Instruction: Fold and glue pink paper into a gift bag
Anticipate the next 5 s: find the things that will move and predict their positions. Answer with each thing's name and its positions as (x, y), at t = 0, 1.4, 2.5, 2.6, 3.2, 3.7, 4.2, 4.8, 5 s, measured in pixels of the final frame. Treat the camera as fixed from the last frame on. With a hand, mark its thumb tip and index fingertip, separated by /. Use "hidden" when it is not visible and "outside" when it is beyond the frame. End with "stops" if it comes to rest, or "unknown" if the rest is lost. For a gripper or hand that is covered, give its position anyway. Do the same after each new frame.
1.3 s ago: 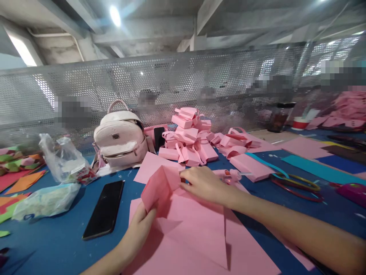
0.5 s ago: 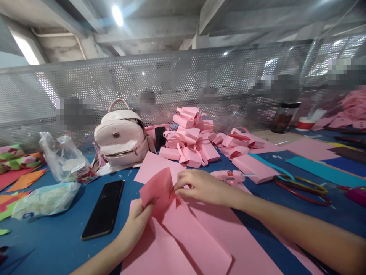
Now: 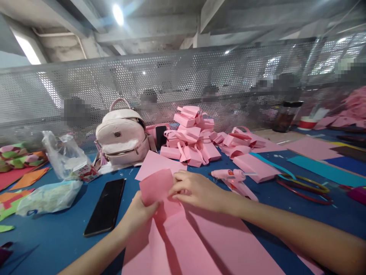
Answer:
folded pink paper bag: (172, 214) (163, 197) (179, 193) (178, 192) (178, 189) (176, 190) (174, 195) stops
pink hot glue gun: (234, 179) (234, 179) (238, 180) (238, 180) (244, 193) (204, 193) (181, 190) (180, 185) (181, 186)
left hand: (166, 199)/(164, 194) (125, 166)/(129, 158) (165, 220)/(174, 213) (165, 219)/(171, 214) (176, 213)/(176, 214) (161, 206)/(159, 218) (155, 209)/(149, 213) stops
right hand: (174, 195)/(169, 199) (183, 197)/(179, 202) (242, 192)/(239, 190) (239, 190)/(234, 188) (244, 205)/(234, 192) (206, 205)/(192, 191) (186, 199)/(178, 200) (184, 193)/(180, 197) (186, 194)/(179, 196)

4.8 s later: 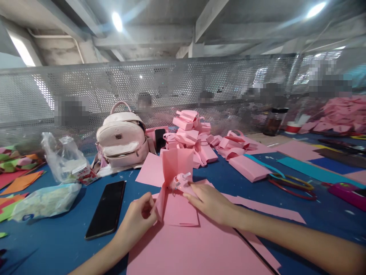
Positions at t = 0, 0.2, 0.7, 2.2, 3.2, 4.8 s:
folded pink paper bag: (176, 195) (176, 195) (177, 197) (181, 189) (184, 188) (178, 184)
pink hot glue gun: (183, 184) (184, 185) (188, 188) (204, 187) (226, 194) (233, 190)
left hand: (157, 209)/(152, 212) (157, 209)/(152, 212) (158, 208)/(158, 213) (180, 218)/(184, 217) (185, 210)/(191, 209) (187, 197)/(188, 203)
right hand: (186, 192)/(182, 196) (188, 192)/(181, 195) (193, 196)/(185, 198) (208, 198)/(201, 195) (230, 207)/(216, 200) (234, 201)/(225, 202)

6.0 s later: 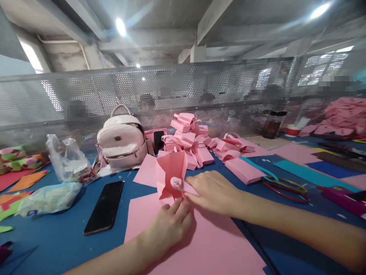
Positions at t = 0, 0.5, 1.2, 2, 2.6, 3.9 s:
pink hot glue gun: (181, 185) (173, 180) (174, 182) (176, 182) (178, 184) (181, 181)
left hand: (184, 216)/(190, 209) (185, 219)/(191, 212) (187, 222)/(192, 213) (188, 222)/(194, 214) stops
right hand: (185, 186)/(195, 193) (175, 180)/(190, 190) (182, 184)/(191, 191) (185, 186)/(191, 192) (187, 187)/(196, 193) (188, 182)/(201, 191)

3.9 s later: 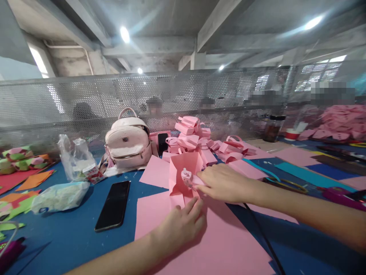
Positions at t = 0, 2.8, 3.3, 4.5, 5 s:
pink hot glue gun: (190, 180) (244, 182) stops
left hand: (198, 220)/(204, 211) (182, 214)/(187, 216) (189, 222)/(193, 226) (176, 213)/(177, 205) (172, 217)/(177, 208)

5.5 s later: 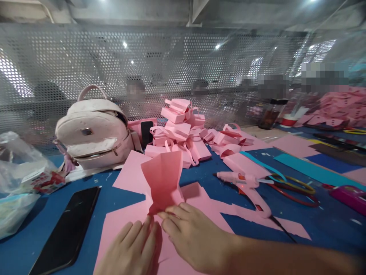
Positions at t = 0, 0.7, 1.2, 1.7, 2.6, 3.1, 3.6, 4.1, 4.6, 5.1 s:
left hand: (148, 243)/(157, 226) (149, 245)/(158, 226) (146, 246)/(158, 227) (146, 246)/(158, 226) (146, 246)/(157, 226) (149, 247)/(158, 228) (166, 259)/(172, 228) (173, 273)/(177, 228) outside/(176, 228) outside/(176, 228)
right hand: (169, 237)/(155, 218) (169, 228)/(161, 223) (166, 221)/(160, 221) (165, 222)/(161, 224) (176, 233)/(167, 228) (193, 231)/(172, 212) (197, 224)/(177, 208) (198, 220)/(176, 200) (197, 213)/(176, 191) (192, 217)/(174, 198)

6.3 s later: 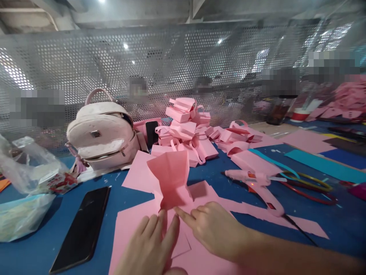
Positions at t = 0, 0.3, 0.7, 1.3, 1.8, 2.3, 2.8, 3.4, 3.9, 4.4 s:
folded pink paper bag: (172, 196) (172, 196) (173, 196) (172, 194) (173, 194) (175, 198) (170, 201) (162, 202) (162, 211) (175, 189)
left hand: outside/(176, 217) outside/(177, 217) (196, 263)/(178, 215) (190, 247)/(181, 214) (187, 247)/(180, 219) (176, 244)/(182, 231) (132, 197)/(141, 192) (119, 191)/(127, 193) (129, 187)/(135, 189) (153, 210)/(157, 184)
right hand: (196, 227)/(176, 209) (194, 228)/(177, 210) (192, 238)/(183, 216) (197, 231)/(183, 218) (201, 225)/(184, 206) (197, 223)/(189, 223) (206, 200)/(200, 191) (196, 202)/(202, 169) (203, 190)/(204, 176) (205, 193)/(203, 190)

